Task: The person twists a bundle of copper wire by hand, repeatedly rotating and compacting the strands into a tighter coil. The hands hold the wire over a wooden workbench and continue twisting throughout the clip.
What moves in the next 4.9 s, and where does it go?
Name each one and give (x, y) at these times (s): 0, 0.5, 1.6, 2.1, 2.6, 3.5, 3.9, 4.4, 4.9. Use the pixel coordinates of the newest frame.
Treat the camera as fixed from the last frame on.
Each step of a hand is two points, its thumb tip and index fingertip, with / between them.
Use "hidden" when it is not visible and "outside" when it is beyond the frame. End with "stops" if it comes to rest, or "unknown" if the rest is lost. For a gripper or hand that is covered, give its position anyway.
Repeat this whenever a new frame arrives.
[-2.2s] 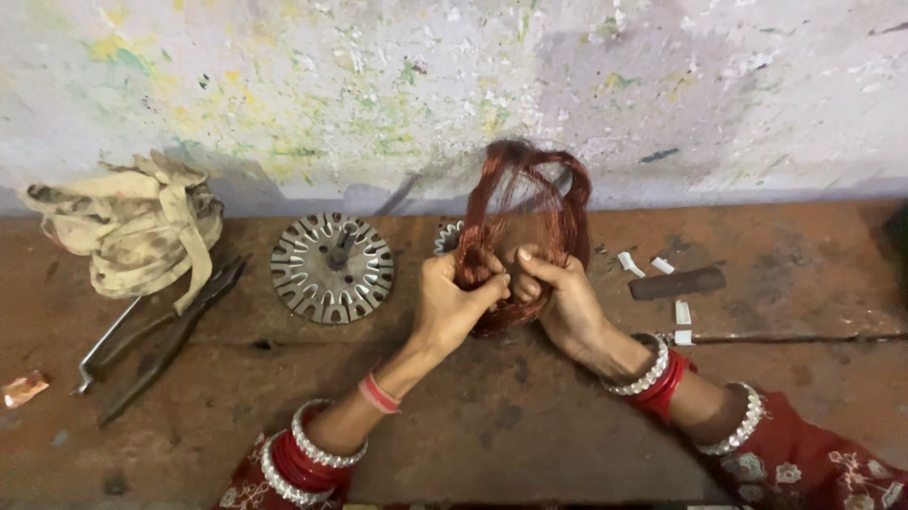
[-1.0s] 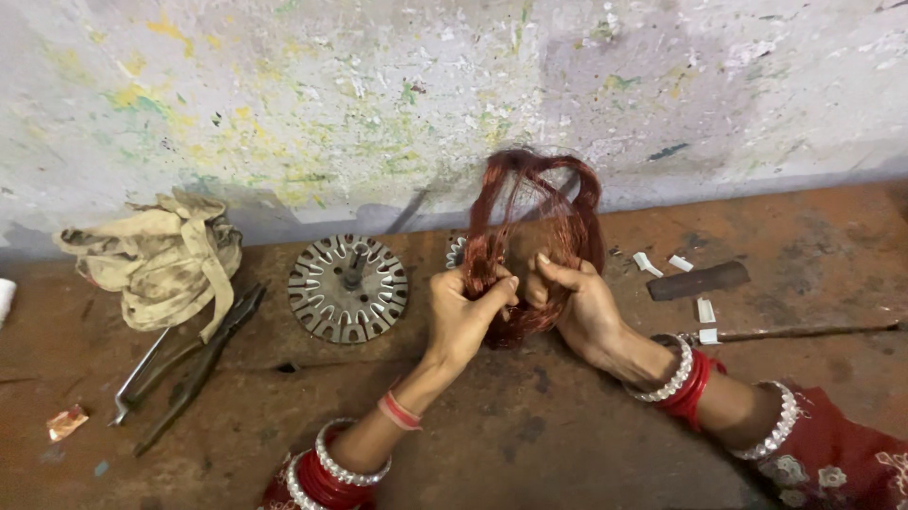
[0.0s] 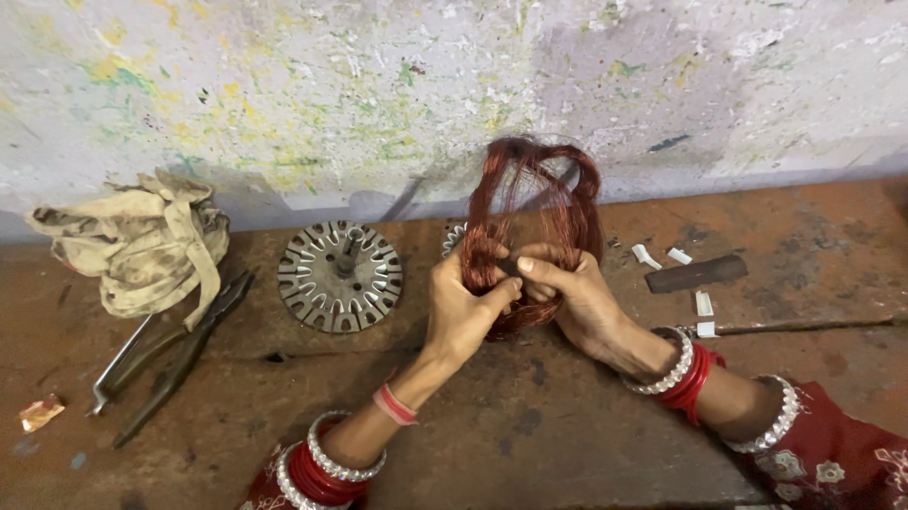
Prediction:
left hand: (516, 282)/(504, 257) (511, 279)/(502, 255) (503, 277)/(501, 254) (503, 278)/(497, 257) (505, 278)/(503, 264) (497, 268)/(503, 262) (490, 263)/(496, 261) (506, 269)/(506, 265) (512, 273)/(512, 272)

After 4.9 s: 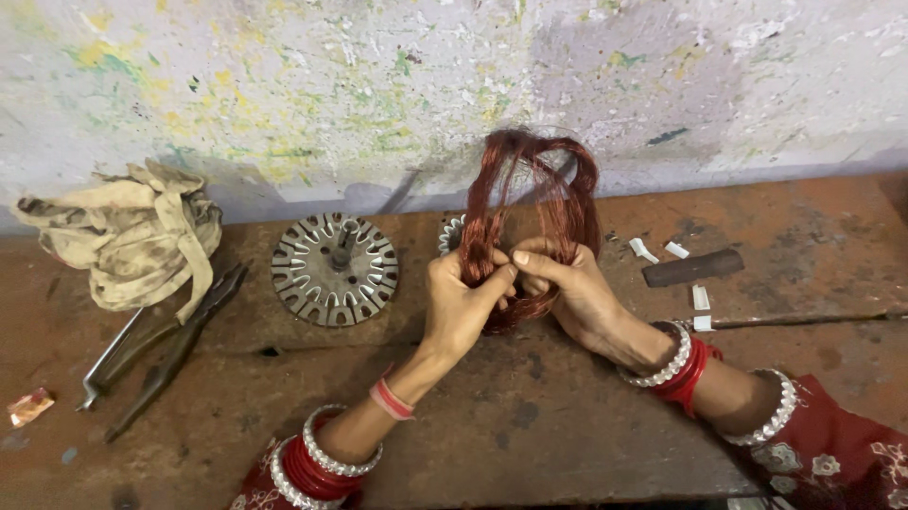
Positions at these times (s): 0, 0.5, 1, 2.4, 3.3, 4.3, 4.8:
right hand: (520, 255)/(514, 257) (536, 239)/(534, 258) (522, 255)/(521, 259) (531, 244)/(526, 249) (524, 247)/(516, 255) stops

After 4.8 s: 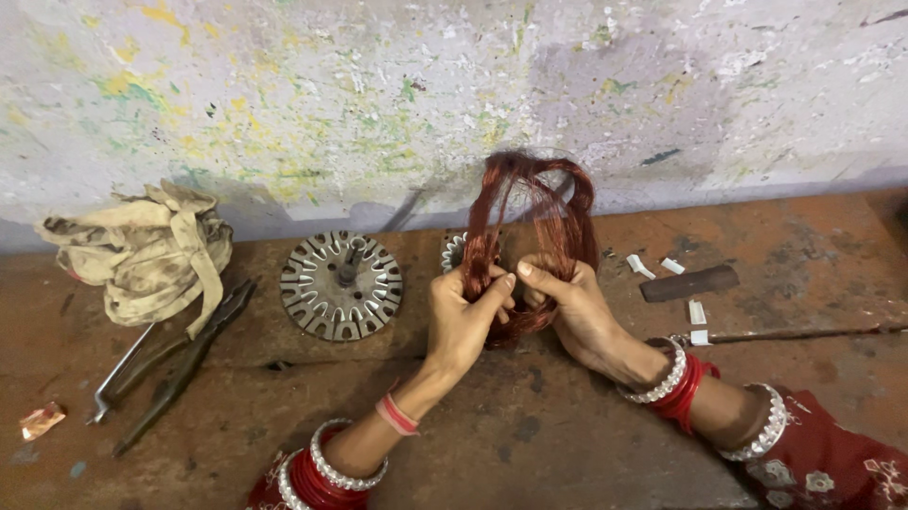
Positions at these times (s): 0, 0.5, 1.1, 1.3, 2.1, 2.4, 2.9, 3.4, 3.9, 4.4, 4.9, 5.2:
right hand: (523, 268)/(519, 276) (524, 269)/(519, 275) (528, 267)/(529, 278) (531, 263)/(532, 275) (538, 266)/(530, 271) (526, 269)/(525, 281) (523, 279)/(522, 282) (523, 277)/(520, 276) (527, 274)/(527, 282) (527, 275)/(523, 277) (531, 274)/(535, 288) (535, 274)/(532, 281)

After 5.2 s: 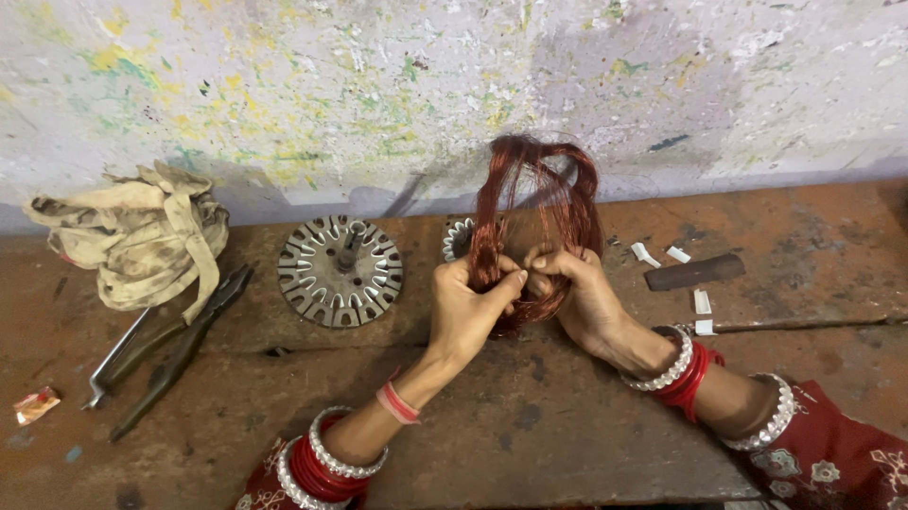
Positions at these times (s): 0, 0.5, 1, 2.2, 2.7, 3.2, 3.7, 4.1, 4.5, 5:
left hand: (519, 275)/(519, 274) (524, 277)/(522, 276) (528, 279)/(521, 276) (506, 266)/(506, 260) (513, 271)/(515, 271) (499, 258)/(507, 262) (513, 271)/(513, 272) stops
right hand: (539, 261)/(535, 267) (541, 256)/(538, 256) (539, 256)/(527, 247) (540, 251)/(541, 261) (538, 253)/(525, 257) (541, 246)/(529, 263) (532, 253)/(534, 268) (531, 256)/(524, 261) stops

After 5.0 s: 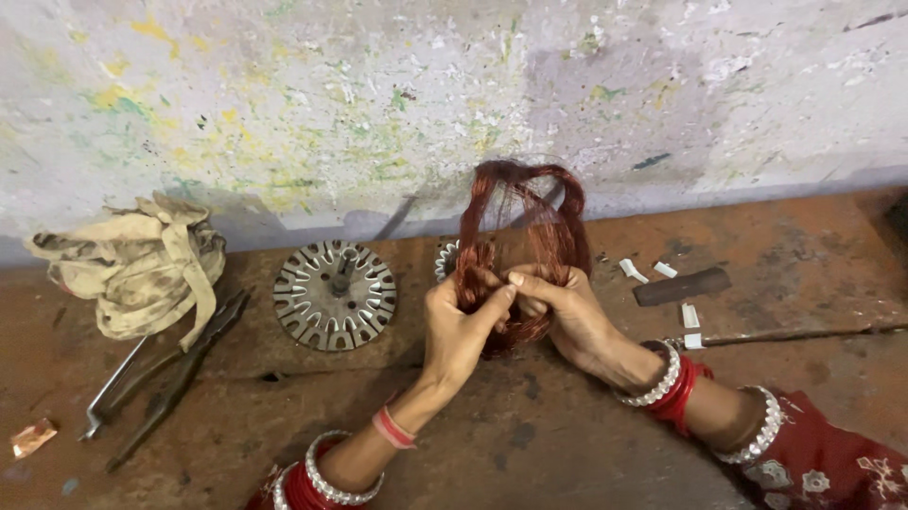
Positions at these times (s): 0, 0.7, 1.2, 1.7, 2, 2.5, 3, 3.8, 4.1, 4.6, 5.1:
right hand: (517, 278)/(509, 280) (526, 268)/(519, 285) (532, 261)/(521, 279) (514, 278)/(513, 286) (515, 278)/(515, 287) (519, 272)/(518, 283) (518, 277)/(510, 278) (521, 272)/(518, 278) (524, 269)/(518, 280) (530, 263)/(527, 284) (532, 260)/(524, 283)

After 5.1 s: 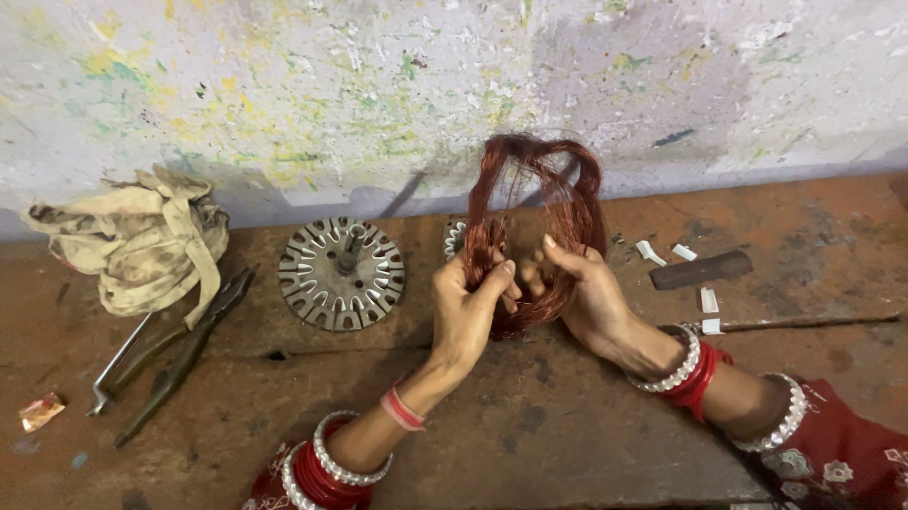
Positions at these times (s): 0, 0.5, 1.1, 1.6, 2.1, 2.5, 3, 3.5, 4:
left hand: (507, 265)/(507, 265) (517, 268)/(517, 272) (518, 269)/(519, 275) (517, 271)/(521, 276) (516, 269)/(517, 274) (513, 266)/(513, 265) (521, 270)/(523, 273) stops
right hand: (549, 240)/(540, 263) (536, 249)/(545, 272) (533, 253)/(527, 260) (530, 259)/(528, 266) (539, 249)/(541, 265) (552, 248)/(548, 270) (536, 255)/(529, 258) stops

